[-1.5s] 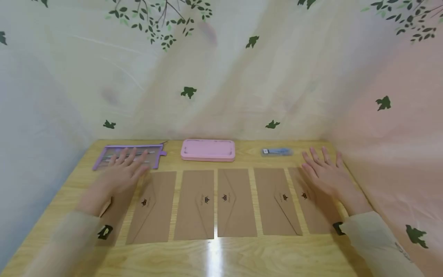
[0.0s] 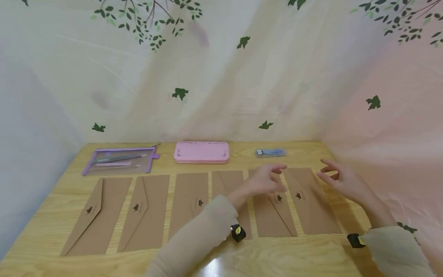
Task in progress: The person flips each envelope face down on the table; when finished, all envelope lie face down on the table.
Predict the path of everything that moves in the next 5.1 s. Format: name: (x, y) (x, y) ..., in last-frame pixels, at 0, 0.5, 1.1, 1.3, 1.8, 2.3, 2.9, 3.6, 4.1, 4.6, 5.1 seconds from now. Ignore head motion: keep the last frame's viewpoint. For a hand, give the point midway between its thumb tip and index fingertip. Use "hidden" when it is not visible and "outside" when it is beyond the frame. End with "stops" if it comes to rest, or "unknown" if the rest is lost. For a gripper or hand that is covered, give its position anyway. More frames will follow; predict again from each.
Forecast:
left hand: (288, 178) (295, 188) (296, 193) (296, 194) (296, 194) (298, 195) (303, 195) (302, 197) (301, 196) (298, 194) (300, 191)
right hand: (319, 167) (322, 183) (317, 188) (316, 188) (317, 188) (318, 187) (316, 190) (317, 188) (317, 188) (322, 185) (323, 180)

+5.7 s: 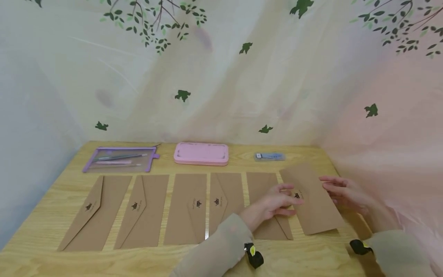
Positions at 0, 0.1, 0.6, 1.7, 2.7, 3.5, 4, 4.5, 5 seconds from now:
brown kraft envelope: (311, 198) (311, 198) (308, 195) (302, 194) (301, 196) (306, 197) stops
left hand: (300, 194) (300, 194) (300, 190) (305, 184) (297, 188) (295, 192) (293, 191) stops
right hand: (323, 182) (323, 182) (317, 180) (306, 184) (309, 187) (316, 187) stops

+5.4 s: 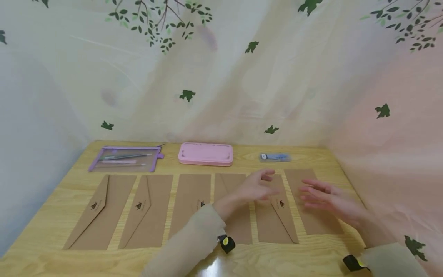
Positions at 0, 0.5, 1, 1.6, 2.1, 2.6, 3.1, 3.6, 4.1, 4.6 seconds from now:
brown kraft envelope: (273, 207) (273, 207) (273, 207) (273, 207) (273, 207) (273, 207) (273, 207) (275, 205) (279, 203) (281, 201)
left hand: (280, 181) (273, 196) (275, 202) (270, 199) (266, 197) unknown
right hand: (306, 186) (296, 191) (294, 192) (295, 194) (294, 194) (293, 194) (293, 193) (295, 191) (297, 187) (297, 185)

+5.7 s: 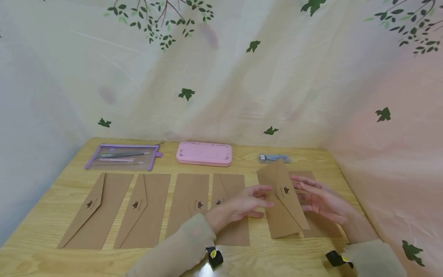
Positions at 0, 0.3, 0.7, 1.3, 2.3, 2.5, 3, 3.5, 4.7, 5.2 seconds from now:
brown kraft envelope: (282, 199) (282, 200) (281, 199) (278, 199) (269, 198) (265, 199) (264, 201) (268, 203) stops
left hand: (274, 197) (273, 196) (272, 196) (271, 194) (266, 192) (263, 192) (255, 190) (254, 193) (237, 191) (221, 194)
right hand: (295, 181) (295, 181) (293, 180) (284, 182) (272, 193) (270, 195) (271, 200) (278, 200) (271, 198) (252, 200)

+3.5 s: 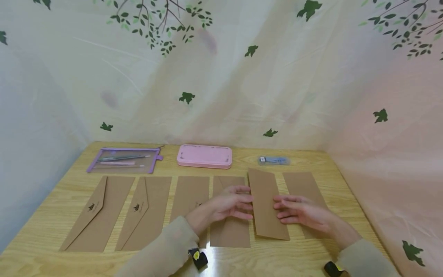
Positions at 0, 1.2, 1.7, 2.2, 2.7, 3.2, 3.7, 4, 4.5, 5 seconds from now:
left hand: (253, 195) (237, 192) (221, 195) (216, 201) (215, 199) (217, 200) (217, 200) (217, 199) (219, 199) (223, 197)
right hand: (278, 201) (271, 200) (252, 201) (251, 200) (251, 200) (251, 198) (253, 195) (253, 191) (253, 189) (250, 187)

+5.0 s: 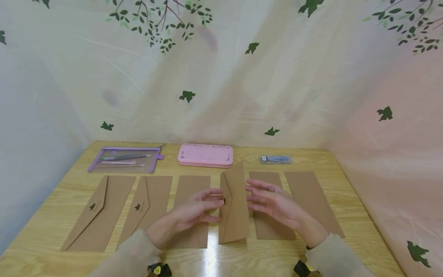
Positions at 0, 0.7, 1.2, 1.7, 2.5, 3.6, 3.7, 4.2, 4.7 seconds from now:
left hand: (224, 197) (231, 195) (230, 191) (228, 191) (222, 193) (213, 200) (213, 199) (211, 197) (184, 180)
right hand: (251, 187) (246, 182) (239, 181) (237, 183) (238, 190) (244, 191) (244, 191) (242, 188) (228, 181)

